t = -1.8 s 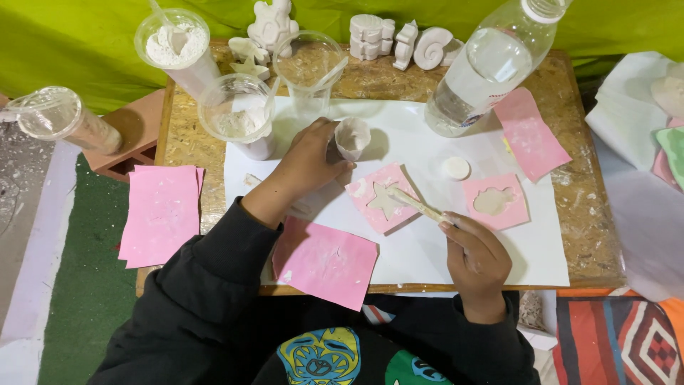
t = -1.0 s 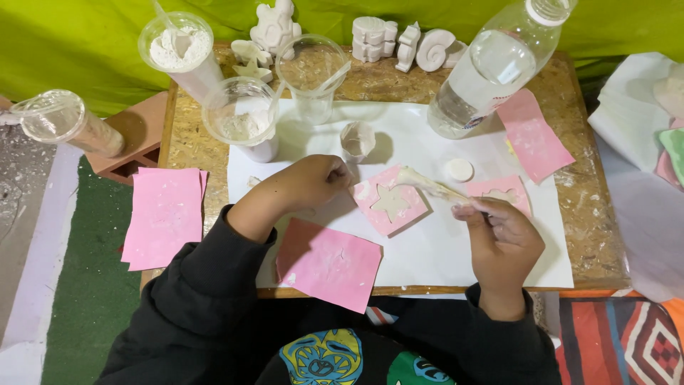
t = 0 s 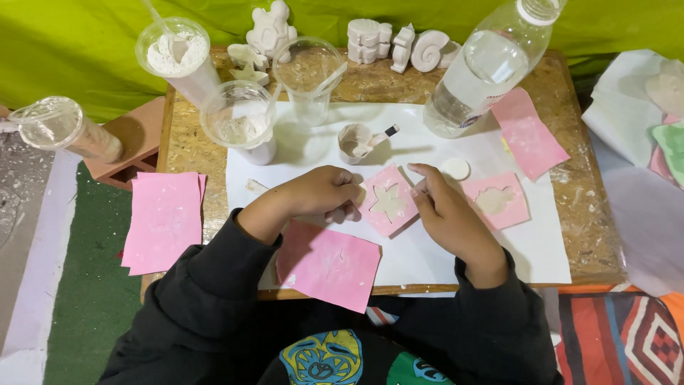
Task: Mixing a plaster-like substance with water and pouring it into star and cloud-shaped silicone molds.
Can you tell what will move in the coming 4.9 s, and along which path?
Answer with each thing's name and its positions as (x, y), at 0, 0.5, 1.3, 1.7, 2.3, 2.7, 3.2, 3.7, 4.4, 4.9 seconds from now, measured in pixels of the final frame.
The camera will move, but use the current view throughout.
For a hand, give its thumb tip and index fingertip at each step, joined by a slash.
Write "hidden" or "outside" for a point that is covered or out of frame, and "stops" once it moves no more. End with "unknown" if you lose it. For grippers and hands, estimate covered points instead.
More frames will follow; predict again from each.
right hand: (419, 192)/(412, 171) (422, 193)/(416, 170) (420, 191)/(388, 183) (426, 189)/(393, 184) (437, 190)/(403, 182) (417, 195)/(390, 214) (430, 188)/(398, 199) (441, 187)/(408, 187) (429, 189)/(424, 163) (420, 189)/(418, 170)

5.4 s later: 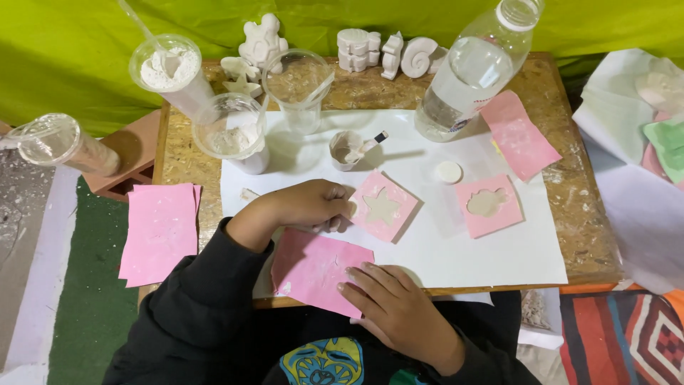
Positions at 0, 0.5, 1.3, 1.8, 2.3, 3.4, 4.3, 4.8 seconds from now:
plaster-smeared pink sheet: (322, 271) (397, 257) (418, 212) (408, 223) (438, 234) (436, 203) (418, 213) (370, 314)
right hand: (352, 320)/(341, 286) (454, 278)/(449, 273) (464, 235)/(475, 241) (443, 269)/(454, 271) (461, 248)/(470, 257) (454, 253)/(463, 262) (459, 247)/(462, 253) (421, 322)/(430, 323)

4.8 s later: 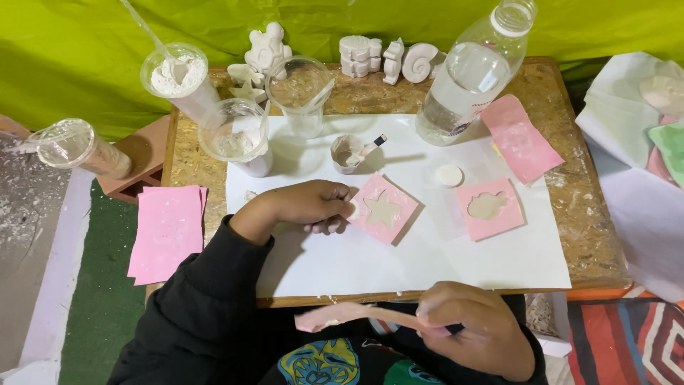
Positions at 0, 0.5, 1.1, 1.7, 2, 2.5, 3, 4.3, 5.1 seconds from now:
plaster-smeared pink sheet: (369, 314) (428, 211) (425, 201) (434, 218) (426, 230) (436, 207) (427, 217) (398, 261) (397, 262)
right hand: (420, 322)/(428, 324) (456, 250)/(471, 260) (462, 236)/(477, 245) (468, 242)/(481, 252) (465, 247)/(476, 257) (463, 252)/(481, 260) (454, 268)/(471, 272) (441, 282)/(455, 279) (444, 274)/(459, 278)

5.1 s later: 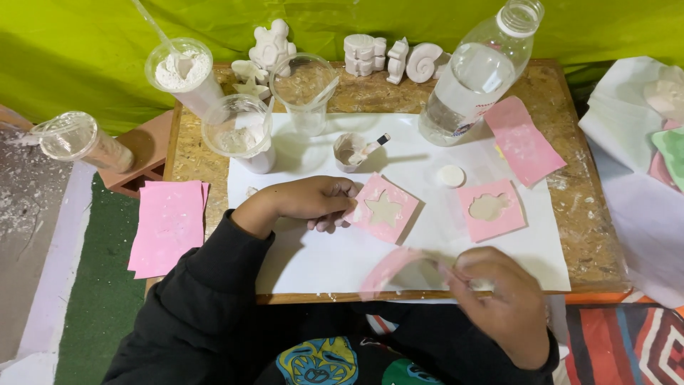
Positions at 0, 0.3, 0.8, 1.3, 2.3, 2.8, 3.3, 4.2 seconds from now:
plaster-smeared pink sheet: (400, 261) (381, 304) (425, 221) (372, 296) (372, 303) (415, 224) (382, 264) (416, 222)
right hand: (446, 273)/(461, 278) (443, 303)/(448, 303) (452, 263)/(466, 266) (431, 309)/(438, 310) (433, 314)/(443, 317) (455, 256)/(468, 263) (435, 308)/(440, 302) (449, 267)/(460, 267)

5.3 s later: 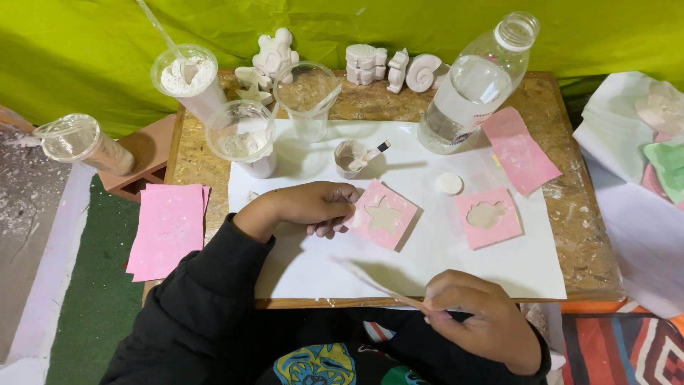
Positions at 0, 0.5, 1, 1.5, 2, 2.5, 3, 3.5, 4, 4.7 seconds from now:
plaster-smeared pink sheet: (379, 284) (413, 234) (376, 261) (419, 250) (451, 254) (529, 237) (430, 244) (451, 216) (450, 243) (525, 184)
right hand: (428, 311)/(432, 309) (447, 260)/(454, 263) (425, 309)/(429, 306) (446, 267)/(455, 270) (498, 296)/(511, 301) (554, 255)/(571, 268) (465, 294)/(478, 294) (481, 255)/(488, 262) (498, 294)/(512, 295) (550, 212)/(552, 183)

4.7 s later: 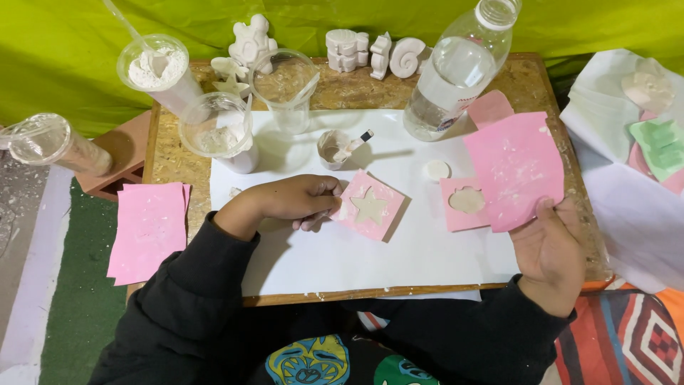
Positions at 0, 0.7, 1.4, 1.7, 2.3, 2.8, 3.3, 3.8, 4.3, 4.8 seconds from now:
pink cloud mold: (467, 202) (452, 201) (433, 202) stops
plaster-smeared pink sheet: (515, 169) (500, 170) (498, 182) (444, 244) (419, 257) (460, 202) (471, 234) (436, 271) (451, 219) (413, 247)
right hand: (540, 196)/(542, 167) (530, 196)/(530, 172) (543, 211)/(564, 217) (490, 241)/(505, 255) (468, 267)/(481, 273) (492, 240)/(507, 254) (511, 240)/(524, 249) (476, 287)/(487, 291) (472, 245)/(484, 265) (452, 294)/(464, 301)

